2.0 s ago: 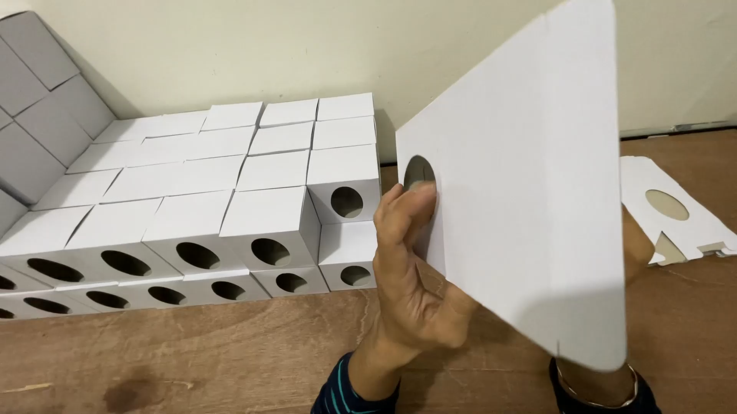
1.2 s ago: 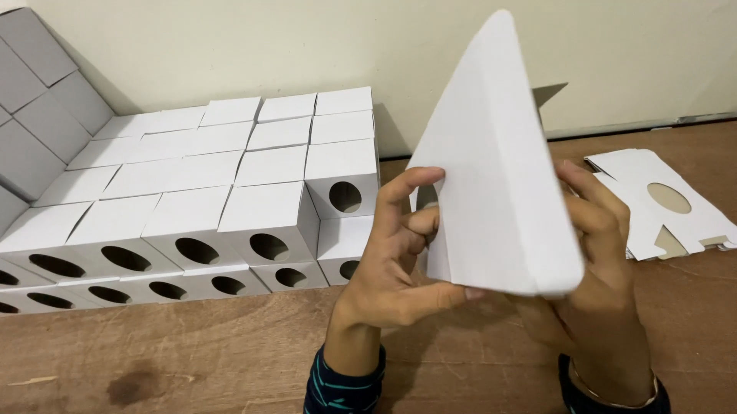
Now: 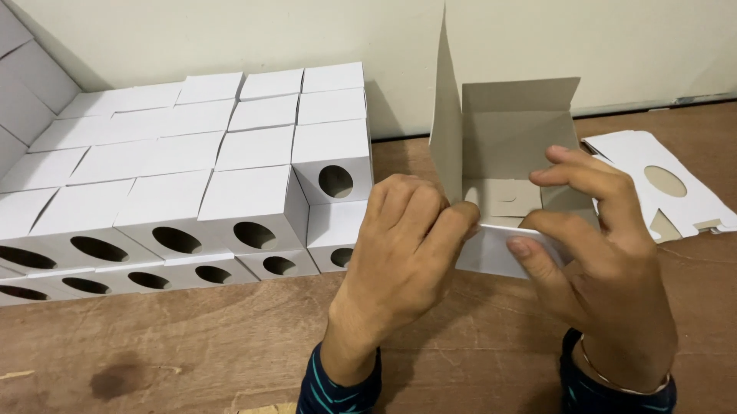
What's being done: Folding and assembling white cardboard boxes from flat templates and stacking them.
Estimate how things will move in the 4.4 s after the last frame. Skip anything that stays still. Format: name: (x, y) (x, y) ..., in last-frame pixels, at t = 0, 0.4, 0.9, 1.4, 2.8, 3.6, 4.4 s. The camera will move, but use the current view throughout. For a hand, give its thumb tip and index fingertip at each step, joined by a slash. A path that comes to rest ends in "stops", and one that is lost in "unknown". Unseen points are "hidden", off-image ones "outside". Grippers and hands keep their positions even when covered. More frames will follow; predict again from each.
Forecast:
white cardboard box with oval cutout: (512, 178) (511, 172) (518, 174) (507, 174) (502, 156) (485, 164) (480, 155)
left hand: (455, 212)/(464, 216) (477, 216)/(484, 221) (472, 216)/(496, 221) (491, 212)/(505, 223) (488, 230)/(504, 222) (496, 222)/(502, 228) (480, 219)/(501, 226)
right hand: (517, 232)/(531, 230) (510, 221)/(512, 230) (526, 215)/(516, 237) (528, 223)/(522, 233) (532, 221)/(528, 224) (544, 218)/(537, 213) (540, 222)/(534, 214)

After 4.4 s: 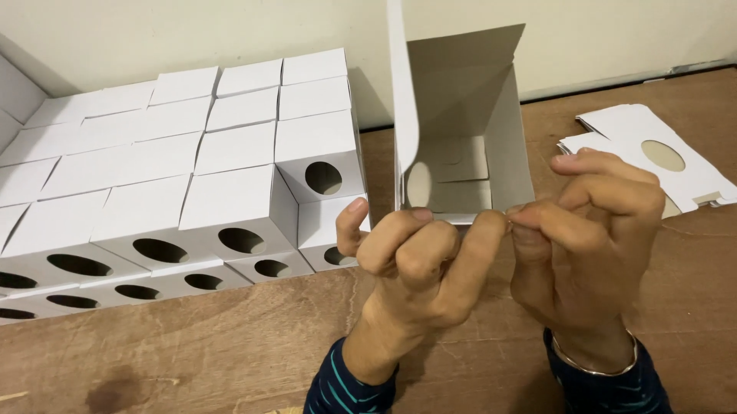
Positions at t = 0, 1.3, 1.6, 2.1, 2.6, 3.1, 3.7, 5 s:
white cardboard box with oval cutout: (463, 149) (475, 154) (511, 147) (497, 159) (496, 158) (490, 160) (470, 162) (474, 145)
left hand: (466, 220)/(491, 226) (432, 214)/(475, 224) (408, 204)/(455, 212) (447, 206)/(468, 216) (418, 198)/(456, 218) (432, 198)/(442, 221) (416, 205)/(423, 223) (434, 224)/(495, 230)
right hand: (532, 219)/(526, 210) (525, 222)/(520, 217) (549, 207)/(543, 205) (511, 213)/(500, 223) (518, 206)/(518, 223) (532, 219)/(527, 220) (562, 214)/(555, 203) (541, 227)/(543, 221)

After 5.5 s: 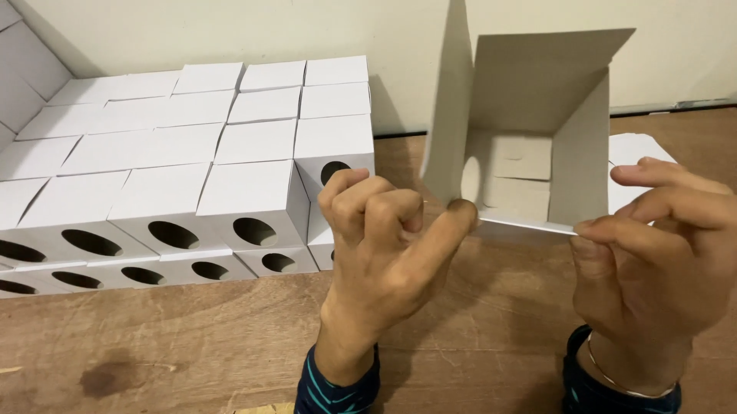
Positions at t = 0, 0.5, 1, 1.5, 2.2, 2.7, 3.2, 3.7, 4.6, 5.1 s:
white cardboard box with oval cutout: (527, 144) (542, 158) (532, 170) (503, 161) (503, 167) (509, 195) (525, 256) (501, 225) (513, 174) (508, 172)
left hand: (414, 202)/(464, 219) (485, 213)/(502, 227) (468, 208)/(490, 221) (457, 196)/(464, 220) (509, 253)/(447, 142) (458, 304)/(425, 144) (449, 330)/(445, 165) (442, 224)/(427, 144) (492, 216)/(477, 213) (465, 208)/(462, 200)
right hand: (588, 226)/(589, 225) (542, 232)/(538, 235) (537, 220)/(538, 231) (565, 209)/(564, 217) (518, 229)/(517, 226) (644, 245)/(701, 203) (601, 284)/(579, 230) (542, 281)/(544, 255) (528, 218)/(544, 212) (541, 217)/(551, 212)

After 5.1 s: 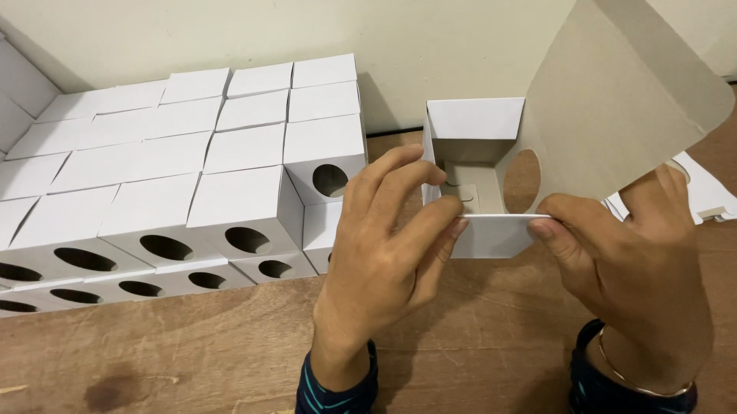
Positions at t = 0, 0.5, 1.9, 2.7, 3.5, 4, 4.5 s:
white cardboard box with oval cutout: (501, 173) (503, 162) (519, 182) (515, 163) (483, 164) (469, 169) (489, 165)
left hand: (456, 214)/(453, 205) (469, 219)/(487, 219) (491, 224)/(502, 229) (498, 217)/(507, 224) (468, 206)/(491, 220) (475, 200)/(488, 223) (488, 223)/(504, 248)
right hand: (538, 217)/(549, 210) (517, 208)/(515, 206) (544, 227)/(535, 236) (543, 227)/(532, 226) (534, 219)/(525, 213) (529, 221)/(526, 210) (559, 222)/(550, 235)

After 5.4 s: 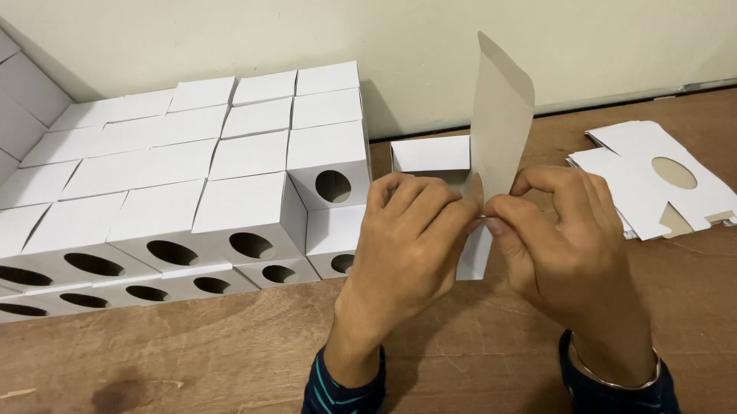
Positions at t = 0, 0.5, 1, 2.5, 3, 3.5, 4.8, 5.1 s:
white cardboard box with oval cutout: (455, 190) (466, 191) (473, 189) (487, 185) (499, 182) (501, 176) (479, 182) (487, 181)
left hand: (471, 207)/(470, 211) (478, 216)/(484, 218) (473, 220)/(488, 221) (467, 216)/(467, 216) (457, 208)/(451, 207) (470, 220)/(482, 225) (453, 217)/(453, 222) (458, 222)/(456, 223)
right hand: (495, 207)/(496, 207) (507, 218)/(509, 219) (512, 217)/(515, 224) (514, 207)/(516, 210) (523, 200)/(527, 208) (514, 212)/(499, 213) (545, 208)/(536, 199) (554, 207)/(551, 194)

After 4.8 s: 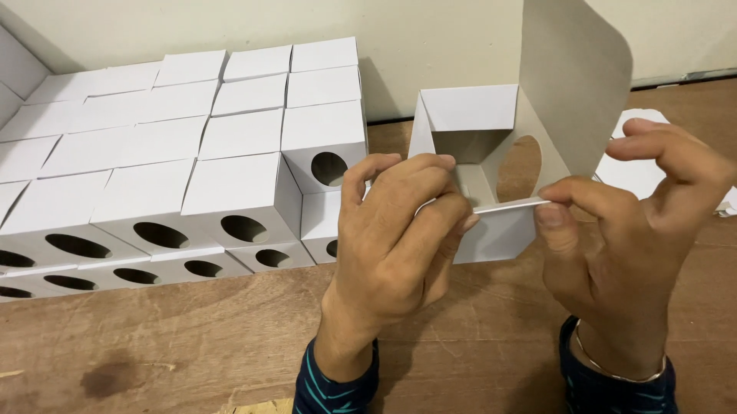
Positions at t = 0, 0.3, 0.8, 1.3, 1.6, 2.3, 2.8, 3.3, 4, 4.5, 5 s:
white cardboard box with oval cutout: (489, 167) (498, 167) (501, 169) (495, 174) (493, 174) (487, 173) (486, 166) (507, 165) (521, 161) stops
left hand: (462, 204)/(461, 209) (467, 210)/(465, 211) (471, 211)/(464, 216) (469, 216)/(466, 215) (472, 217)/(464, 215) (455, 204)/(446, 205) (474, 211)/(491, 228) (473, 212)/(469, 223) (463, 212)/(473, 216) (474, 220)/(476, 220) (476, 219)/(476, 217)
right hand: (558, 197)/(546, 187) (567, 195)/(563, 182) (562, 208)/(560, 197) (540, 216)/(553, 191) (520, 228)/(546, 183) (561, 200)/(554, 192) (528, 213)/(528, 219) (577, 215)/(570, 210) (587, 220)/(579, 211) (592, 221)/(579, 217) (588, 216)/(576, 207)

